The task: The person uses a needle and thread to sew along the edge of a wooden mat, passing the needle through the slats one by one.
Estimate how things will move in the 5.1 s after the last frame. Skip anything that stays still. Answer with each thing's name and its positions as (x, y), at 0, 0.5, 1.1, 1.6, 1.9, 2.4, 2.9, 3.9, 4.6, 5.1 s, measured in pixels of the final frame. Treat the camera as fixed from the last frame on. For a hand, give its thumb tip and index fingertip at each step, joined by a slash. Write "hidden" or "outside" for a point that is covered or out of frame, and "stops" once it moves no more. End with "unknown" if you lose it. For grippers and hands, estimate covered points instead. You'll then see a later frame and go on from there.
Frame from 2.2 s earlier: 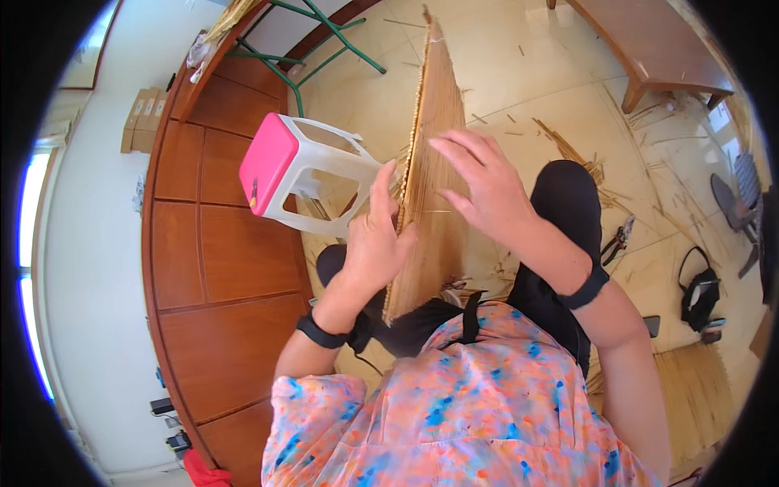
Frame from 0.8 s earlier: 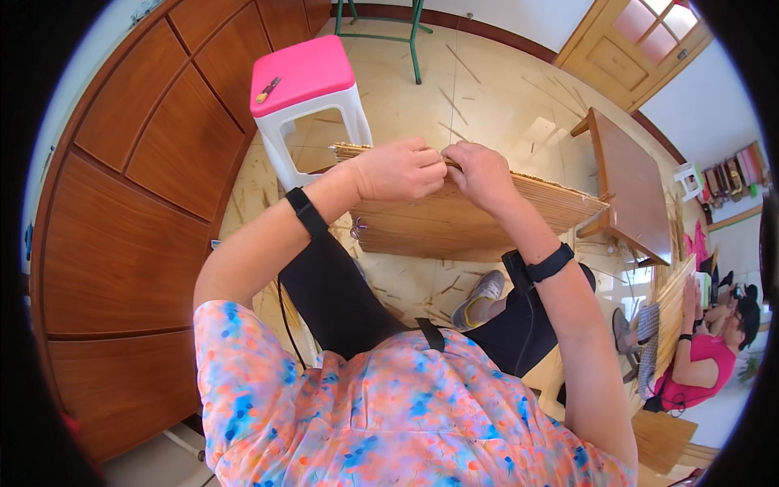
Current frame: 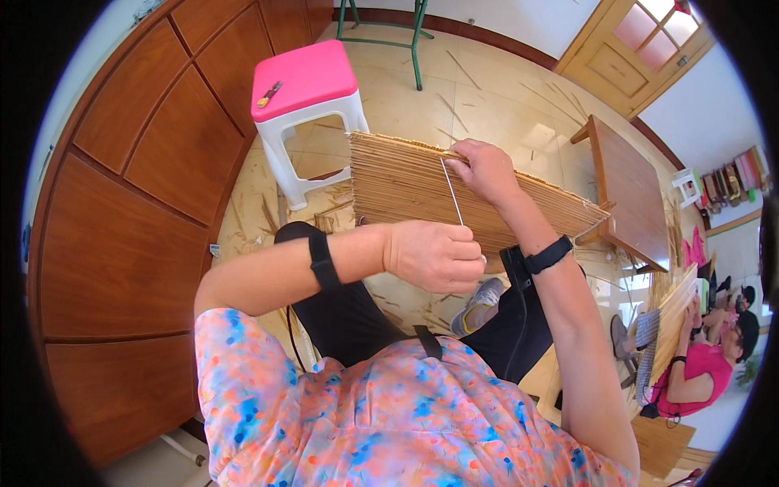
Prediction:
wooden slat mat: (456, 205) (453, 208) (443, 220) (443, 222) (444, 224) (433, 225) stops
needle with white thread: (460, 222) (211, 392) (412, 198) (432, 219) (408, 188) (405, 188) (323, 213) (415, 200) stops
left hand: (454, 274)/(458, 268) (195, 385)/(206, 402) (416, 210)/(410, 199) (430, 225)/(434, 222) (416, 191)/(423, 190) (419, 190)/(426, 193) (310, 209)/(313, 199) (415, 214)/(412, 201) stops
right hand: (447, 163)/(451, 155) (449, 153)/(456, 148) (436, 183)/(444, 175) (440, 186)/(447, 172) (433, 190)/(434, 177) (426, 190)/(428, 181) (428, 180)/(428, 168) (431, 185)/(431, 172) unknown

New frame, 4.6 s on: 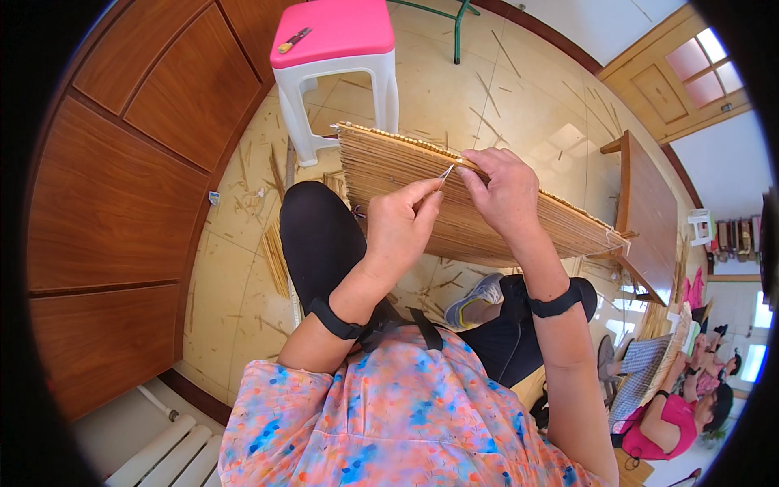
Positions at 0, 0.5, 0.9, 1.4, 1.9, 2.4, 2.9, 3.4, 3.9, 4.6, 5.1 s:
wooden slat mat: (456, 207) (457, 208) (457, 209) (456, 207) (428, 239) (417, 253) (415, 254) (411, 251) stops
needle with white thread: (443, 179) (444, 179) (444, 180) (442, 180) (402, 250) (377, 309) (379, 321) (377, 327) stops
left hand: (437, 195)/(437, 181) (438, 197)/(438, 183) (437, 197)/(438, 184) (436, 197)/(437, 186) (394, 269)/(396, 258) (367, 329)/(373, 315) (369, 333)/(374, 318) (369, 342)/(373, 315) (365, 345)/(372, 317) (369, 340)/(371, 323) (370, 338)/(372, 321)

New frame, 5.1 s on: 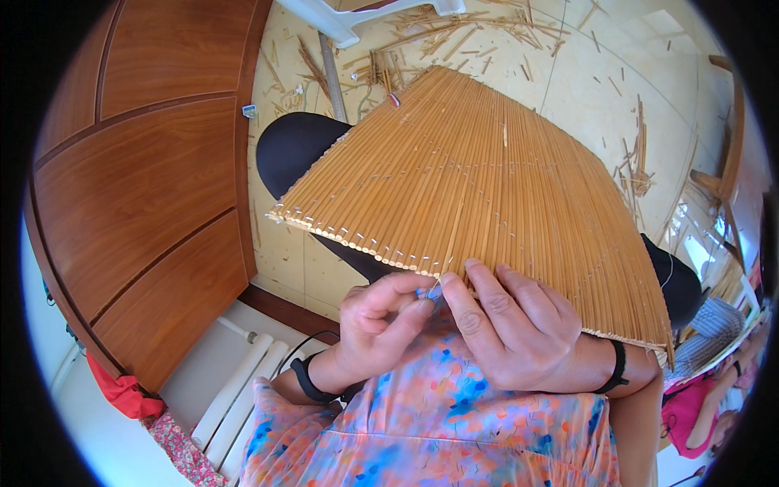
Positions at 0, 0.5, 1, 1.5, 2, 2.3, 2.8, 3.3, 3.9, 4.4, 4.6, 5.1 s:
wooden slat mat: (477, 189) (476, 190) (475, 190) (476, 190) (475, 191) (476, 191) (476, 192) (475, 192) (472, 200) (471, 207) (483, 211) (607, 227)
needle with white thread: (432, 289) (433, 292) (437, 291) (438, 286) (435, 288) (434, 291) (438, 291) (438, 285) (443, 278) (472, 221) (490, 210) (618, 222)
left hand: (424, 306)/(429, 281) (423, 314)/(431, 279) (428, 306)/(433, 275) (431, 299)/(436, 274) (424, 309)/(433, 274) (422, 314)/(432, 274) (426, 308)/(433, 275) (431, 298)/(435, 275) (432, 292)/(435, 292) (443, 269)/(446, 283) (448, 254)/(461, 256) (443, 221)/(444, 197)
right hand: (467, 313)/(459, 279) (470, 314)/(461, 279) (471, 313)/(459, 277) (470, 313)/(459, 277) (470, 312)/(457, 277) (469, 313)/(461, 276) (470, 310)/(456, 275) (466, 311)/(457, 278) (483, 301)/(470, 260) (486, 300)/(467, 260) (509, 286)/(495, 243) (652, 221)/(650, 204)

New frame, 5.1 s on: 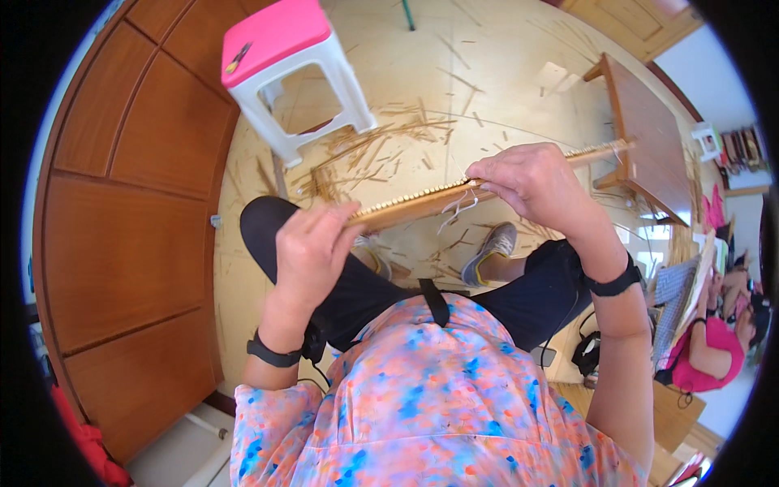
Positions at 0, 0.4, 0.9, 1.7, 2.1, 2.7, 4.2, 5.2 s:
wooden slat mat: (456, 197) (524, 225) (522, 215) (515, 221) (519, 219) (526, 219) (513, 184) (514, 186)
needle with white thread: (467, 195) (513, 230) (522, 252) (427, 150) (189, 95) (520, 249) (532, 238) (533, 234)
left hand: (357, 231)/(352, 209) (476, 261)/(478, 259) (519, 253)/(520, 257) (408, 135)/(420, 131) (184, 102)/(188, 99) (514, 250)/(525, 239) (524, 235)/(526, 242) (503, 233)/(520, 226)
right hand: (493, 184)/(479, 172) (549, 244)/(536, 232) (544, 268)/(533, 251) (553, 265)/(540, 250) (553, 263)/(539, 250) (561, 267)/(571, 262) (529, 254)/(545, 241) (540, 261)/(546, 254)

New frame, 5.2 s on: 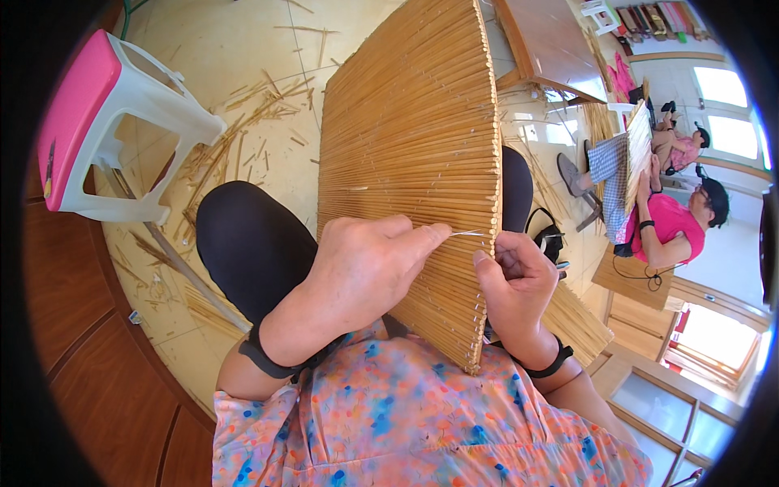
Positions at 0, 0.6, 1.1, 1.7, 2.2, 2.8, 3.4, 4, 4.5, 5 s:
wooden slat mat: (414, 164) (414, 165) (413, 165) (376, 193) (320, 165) (310, 154) stops
needle with white thread: (463, 234) (461, 233) (460, 237) (356, 239) (268, 257) (262, 268) (267, 270) stops
left hand: (424, 245)/(442, 229) (423, 245)/(442, 229) (400, 251)/(436, 231) (312, 252)/(337, 237) (244, 272)/(263, 251) (244, 277)/(260, 260) (257, 278)/(264, 262) (264, 281)/(272, 263) (254, 285)/(274, 259) (250, 287)/(271, 261)
right hand: (478, 252)/(484, 241) (478, 252)/(484, 241) (470, 255)/(478, 242) (401, 264)/(401, 240) (331, 284)/(320, 232) (321, 296)/(316, 237) (325, 296)/(322, 237) (326, 299)/(322, 240) (329, 299)/(323, 239) (329, 292)/(325, 238)

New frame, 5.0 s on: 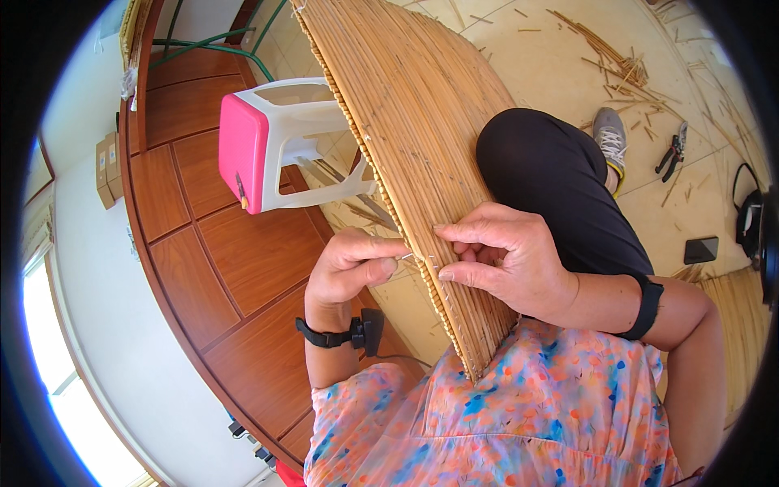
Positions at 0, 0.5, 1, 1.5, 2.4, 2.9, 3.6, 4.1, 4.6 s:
wooden slat mat: (420, 158) (423, 159) (427, 160) (424, 150) (434, 156) (438, 190) (457, 220) (469, 150) (468, 155)
needle with white thread: (408, 256) (414, 256) (407, 256) (418, 250) (464, 222) (447, 201) (454, 209) (409, 166) (393, 134)
left hand: (391, 268)/(409, 248) (406, 259)/(403, 252) (393, 260)/(395, 258) (400, 253)/(400, 256) (431, 237)/(397, 214) (484, 301)/(454, 287) (383, 262)/(369, 245) (394, 182)/(389, 173) (401, 163)/(396, 154)

